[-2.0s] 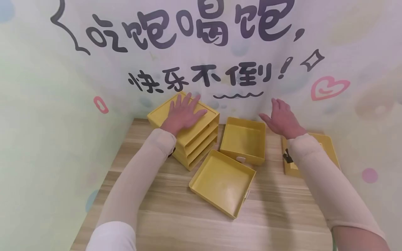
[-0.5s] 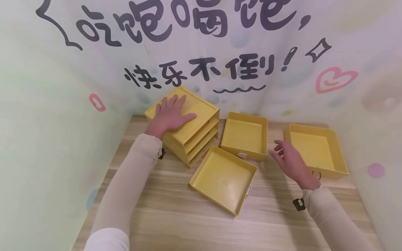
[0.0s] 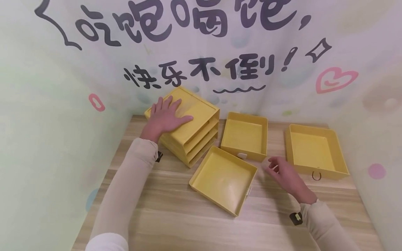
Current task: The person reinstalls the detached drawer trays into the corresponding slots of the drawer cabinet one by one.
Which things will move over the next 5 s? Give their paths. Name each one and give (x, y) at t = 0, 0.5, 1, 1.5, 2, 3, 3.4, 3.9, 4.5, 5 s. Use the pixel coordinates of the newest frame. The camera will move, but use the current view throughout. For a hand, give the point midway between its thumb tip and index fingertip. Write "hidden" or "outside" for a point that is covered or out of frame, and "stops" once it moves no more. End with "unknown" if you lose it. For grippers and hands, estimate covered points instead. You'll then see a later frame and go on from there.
yellow drawer cabinet: (184, 125) (184, 125) (184, 125) hidden hidden (173, 131) hidden hidden hidden hidden
yellow drawer tray with white handle: (224, 180) (224, 180) (223, 180) (223, 181) (221, 181) (217, 176) (216, 172) (214, 171) stops
right hand: (266, 165) (254, 185) (248, 194) (247, 196) (246, 196) (242, 189) (240, 187) (238, 184) stops

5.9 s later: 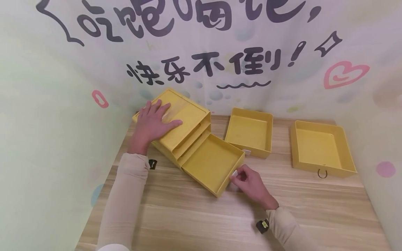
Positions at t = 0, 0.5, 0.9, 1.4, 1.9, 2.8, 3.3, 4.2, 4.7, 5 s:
yellow drawer tray with white handle: (210, 163) (208, 162) (206, 161) (204, 161) (203, 160) (200, 159) (200, 158) (200, 157) stops
right hand: (233, 177) (229, 174) (226, 173) (222, 171) (219, 169) (212, 165) (210, 164) (207, 162) (205, 160) (203, 158)

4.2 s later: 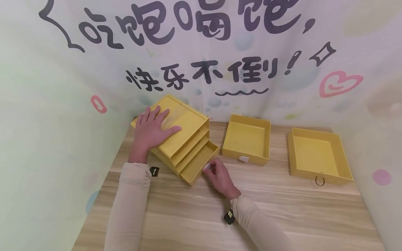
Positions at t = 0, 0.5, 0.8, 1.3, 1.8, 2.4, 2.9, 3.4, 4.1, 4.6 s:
right hand: (206, 168) (203, 166) (201, 164) (198, 162) (197, 161) (195, 160) (195, 159) (195, 159) (214, 153) (226, 155)

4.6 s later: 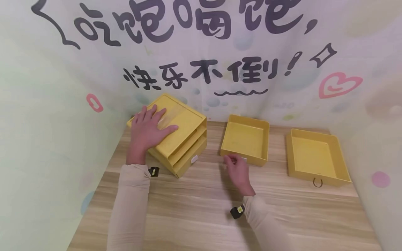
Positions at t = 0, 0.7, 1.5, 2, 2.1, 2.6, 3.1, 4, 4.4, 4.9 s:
right hand: (225, 156) (240, 163) (240, 161) (241, 161) (242, 160) (244, 159) (248, 160) (253, 160) (255, 161) (257, 161)

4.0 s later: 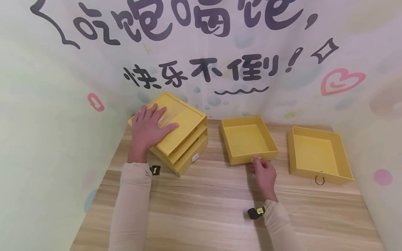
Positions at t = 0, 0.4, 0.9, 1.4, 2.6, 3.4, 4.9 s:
yellow drawer tray with white handle: (249, 140) (248, 140) (246, 139) (241, 140) (231, 146) (226, 151) (217, 149)
right hand: (254, 159) (256, 159) (258, 160) (258, 161) (255, 160) (249, 161) (242, 157)

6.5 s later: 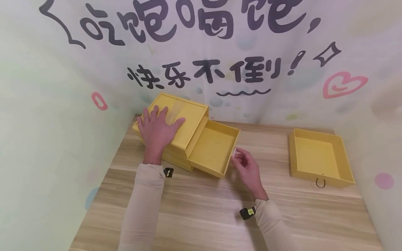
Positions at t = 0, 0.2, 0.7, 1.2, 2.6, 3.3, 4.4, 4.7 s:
yellow drawer tray with white handle: (213, 147) (212, 147) (211, 147) (209, 147) (206, 145) (203, 144) (201, 142) (200, 142)
right hand: (233, 154) (231, 153) (227, 153) (225, 152) (216, 149) (210, 146) (203, 144) (201, 143)

